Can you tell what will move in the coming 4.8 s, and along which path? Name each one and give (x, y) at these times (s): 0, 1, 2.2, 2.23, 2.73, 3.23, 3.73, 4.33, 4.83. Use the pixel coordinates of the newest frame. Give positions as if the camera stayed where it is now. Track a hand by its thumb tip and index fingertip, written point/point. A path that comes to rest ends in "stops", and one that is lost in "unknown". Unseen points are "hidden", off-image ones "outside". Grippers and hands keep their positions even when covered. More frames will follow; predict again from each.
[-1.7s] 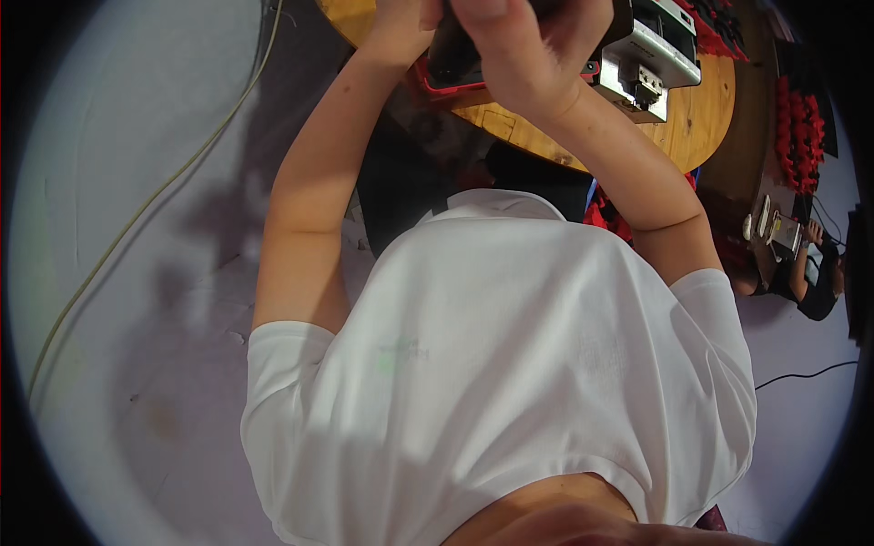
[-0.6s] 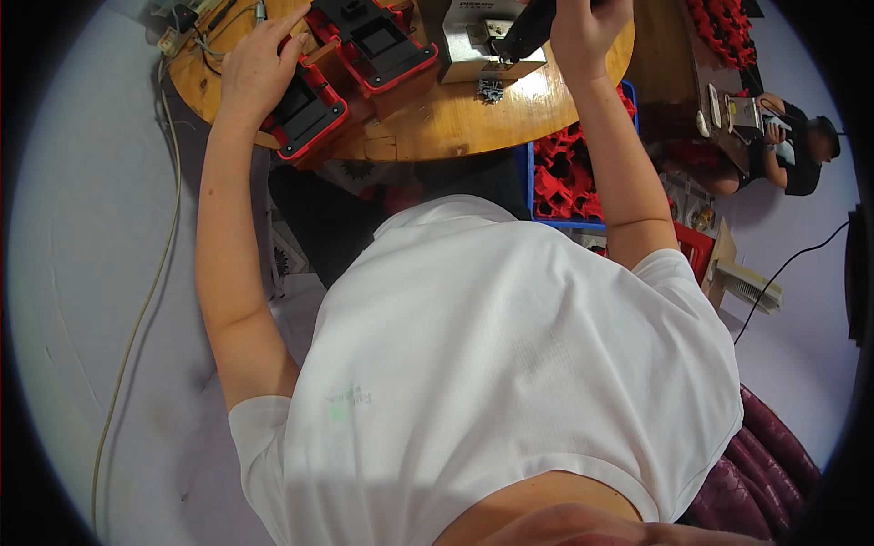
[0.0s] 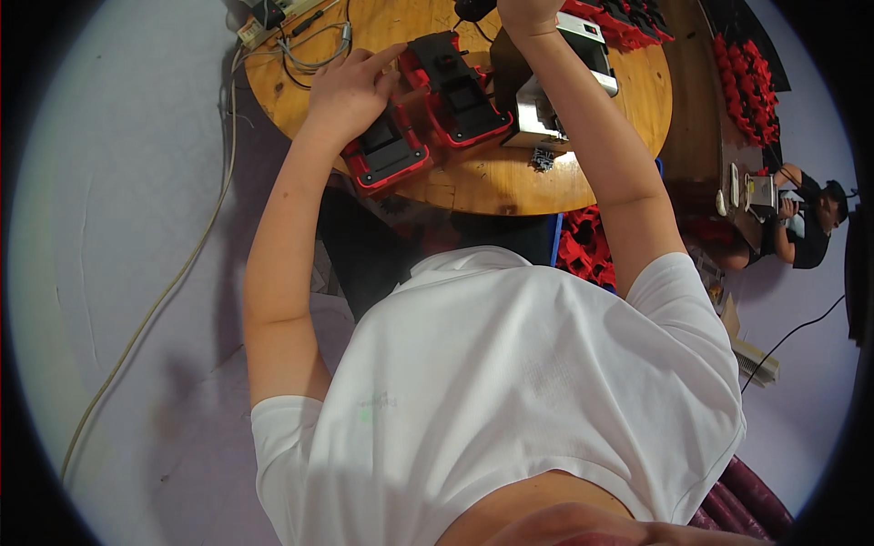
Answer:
black electric screwdriver: (475, 7) (616, 95) hidden hidden (576, 78) (588, 106) (387, 42) (365, 49) (596, 92)
left hand: (391, 76)/(403, 44) (389, 72)/(400, 44) (403, 71)/(385, 42) (403, 71)/(386, 41) (391, 70)/(373, 45) (393, 75)/(359, 38) (397, 88)/(352, 60) (400, 89)/(352, 68) (387, 86)/(347, 61)
right hand: outside (644, 61)/(653, 40) outside outside outside (614, 34)/(617, 26) outside outside (609, 42)/(624, 21)

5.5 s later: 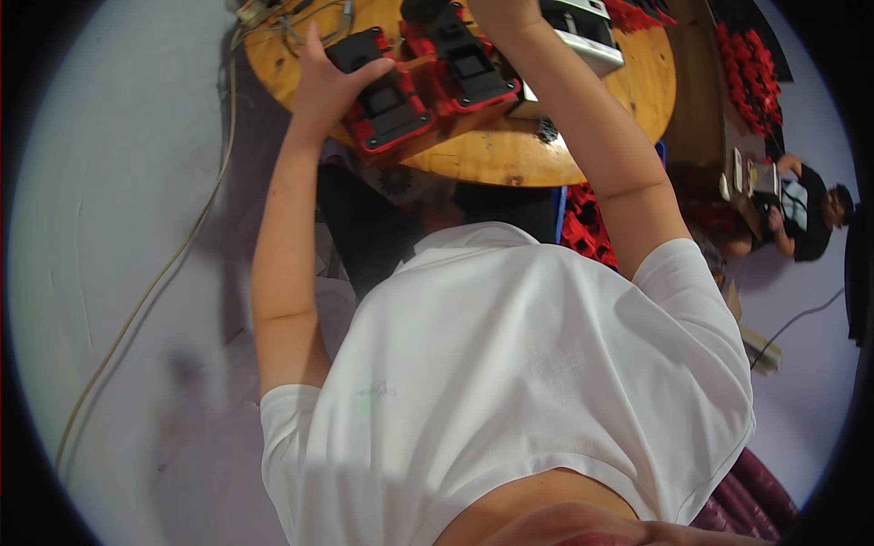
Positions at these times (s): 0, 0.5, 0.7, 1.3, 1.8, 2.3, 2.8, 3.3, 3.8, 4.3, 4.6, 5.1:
black electric screwdriver: (426, 8) (311, 28) (307, 32) (375, 10) (605, 64) (571, 60) (317, 15) outside outside (592, 63) (479, 72) hidden
red toy cab with black base: (464, 61) (464, 61) (464, 61) (464, 61) (464, 61) (464, 61) (464, 61) (464, 61) (464, 61) (424, 77) (406, 154) (726, 157)
red toy cab with black base: (378, 93) (378, 93) (378, 93) (378, 93) (378, 93) (378, 93) (378, 93) (378, 93) (378, 93) (357, 106) (366, 60) (768, 44)
left hand: (385, 63)/(321, 29) (391, 72)/(327, 50) (394, 72)/(331, 48) (381, 78)/(332, 55) (369, 71)/(327, 57) (365, 75)/(328, 58) (381, 75)/(325, 55) (390, 78)/(335, 54) (426, 46)/(374, 3) (430, 7)/(410, 26) (441, 87)/(394, 109) (716, 58)/(685, 53)
right hand: outside outside outside outside (627, 30)/(642, 14) outside outside (222, 6)/outside unknown

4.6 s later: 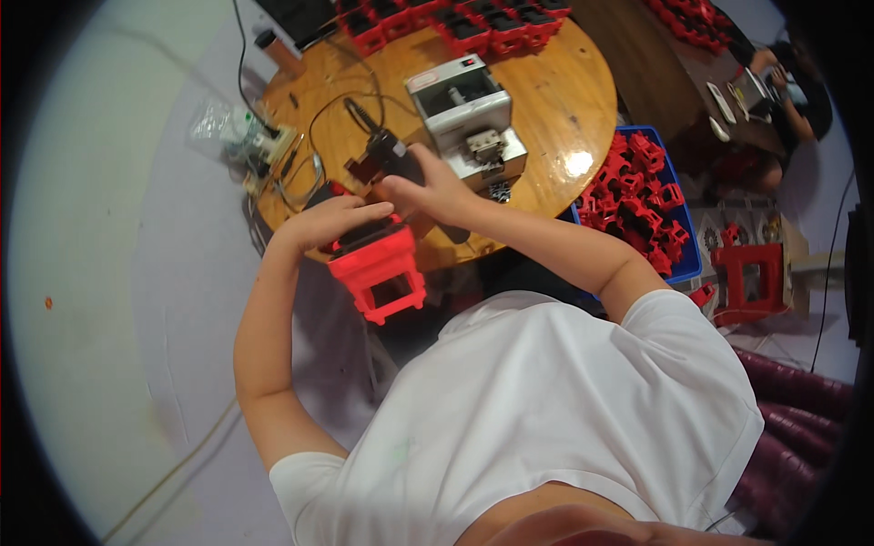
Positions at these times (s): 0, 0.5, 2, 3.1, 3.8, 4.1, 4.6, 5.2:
black electric screwdriver: (412, 177) hidden (394, 201) (450, 141) (483, 128) (490, 123) (491, 126) (352, 128)
red toy cab with black base: (378, 266) (565, 136) (495, 27) hidden hidden hidden hidden hidden
red toy cab with black base: (332, 205) (449, 16) (451, 20) hidden hidden hidden hidden hidden
red toy cab with black base: hidden hidden hidden (367, 158) (389, 169) (392, 166) (401, 169) (406, 196)
red toy cab with black base: hidden hidden hidden (307, 191) (318, 213) (358, 238) stops
left hand: (387, 204)/(371, 230) (513, 50)/(523, 59) (499, 48)/(483, 27) (393, 213)/(374, 178) (401, 227)/(368, 183) (399, 190)/(347, 157) (396, 158)/(365, 141) (338, 156)/(359, 143)
right hand: (387, 184)/(399, 165) (375, 172)/(383, 138) (375, 212)/(373, 169) (428, 127)/(437, 125) (465, 97)/(466, 99) (473, 96)/(471, 96) (479, 104)/(465, 97) (323, 104)/(346, 104)

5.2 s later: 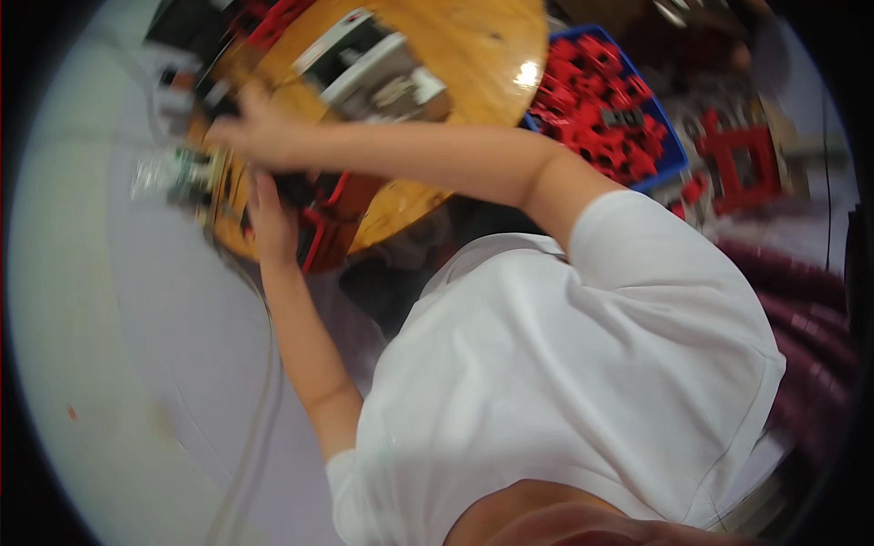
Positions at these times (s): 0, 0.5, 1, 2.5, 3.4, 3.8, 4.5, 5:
black electric screwdriver: (253, 136) (236, 191) (233, 195) (226, 204) (220, 206) (212, 209) (233, 193) (246, 177)
red plastic toy cab shell: hidden hidden hidden hidden hidden (559, 143) (645, 144) (644, 130)
left hand: (249, 170)/(270, 146) (239, 185)/(253, 176) (239, 203)/(253, 193) (230, 212)/(246, 203) (222, 213)/(238, 201) (214, 206)/(228, 198) (239, 189)/(256, 182) (256, 164)/(268, 162)
right hand: (209, 133)/(240, 117) (578, 122)/(604, 110) (555, 118)/(566, 99) (554, 101)/(569, 82) (576, 106)/(593, 104) (553, 152)/(566, 137) (625, 153)/(636, 162) (641, 134)/(644, 132)

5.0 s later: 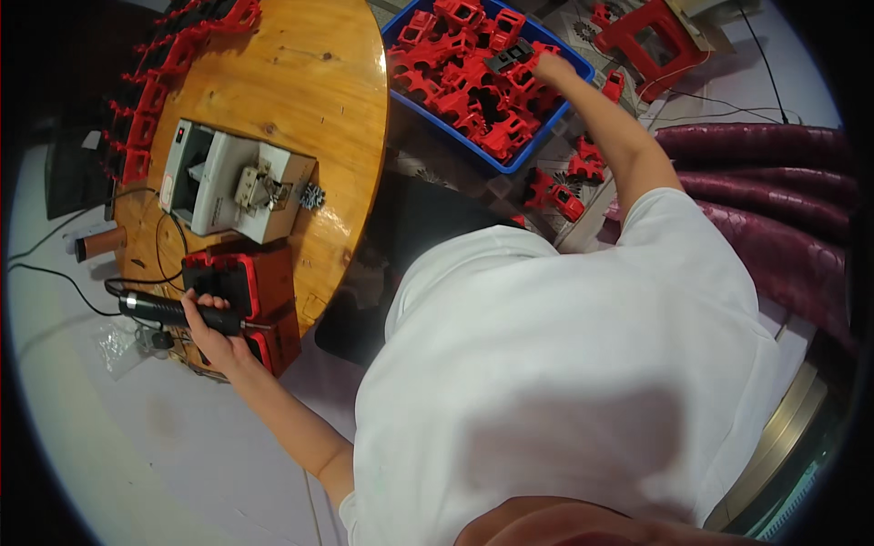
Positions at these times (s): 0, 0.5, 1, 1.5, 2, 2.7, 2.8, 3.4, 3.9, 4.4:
black electric screwdriver: (180, 313) (155, 327) (178, 280) (175, 206) (195, 187) (192, 309) (195, 298) (198, 279) (205, 210) (215, 229)
left hand: (182, 298)/(191, 288) (168, 333)/(186, 282) (192, 317)/(182, 310) (209, 283)/(190, 277) (210, 286)/(191, 281) (215, 282)/(185, 282) (214, 282)/(184, 283) (214, 284)/(189, 285) (211, 286)/(187, 292) (206, 299)/(186, 302)
right hand: (535, 69)/(537, 64) (225, 339)/(184, 307) (140, 293)/(146, 270) (142, 218)/(139, 171) (169, 201)/(155, 148) (117, 299)/(108, 268) (113, 287)/(108, 256) (118, 264)/(109, 227) (154, 207)/(145, 170) (133, 221)/(147, 189)

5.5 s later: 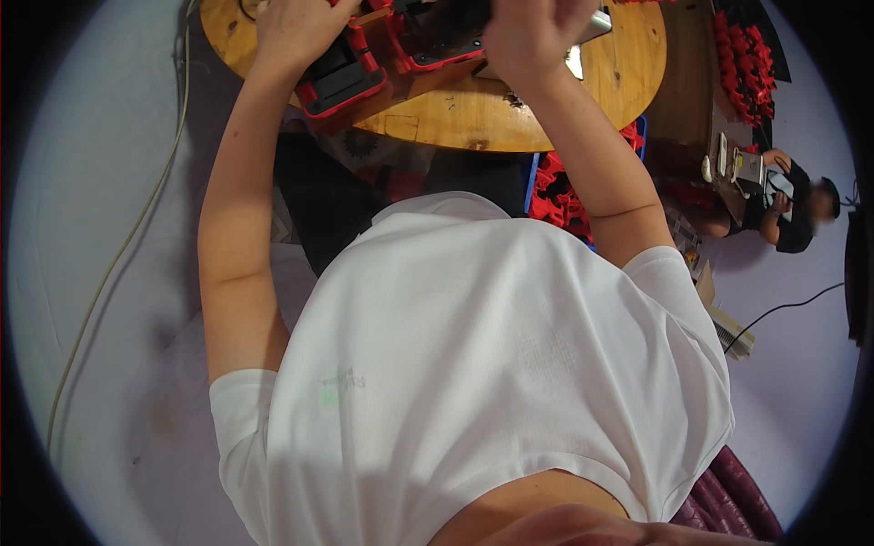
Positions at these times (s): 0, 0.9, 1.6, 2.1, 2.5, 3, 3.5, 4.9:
black electric screwdriver: (462, 22) (470, 26) (365, 46) (626, 42) (568, 46) (339, 45) (282, 99) (581, 18)
right hand: outside outside outside (666, 28)/(668, 3) outside outside (239, 54)/outside outside

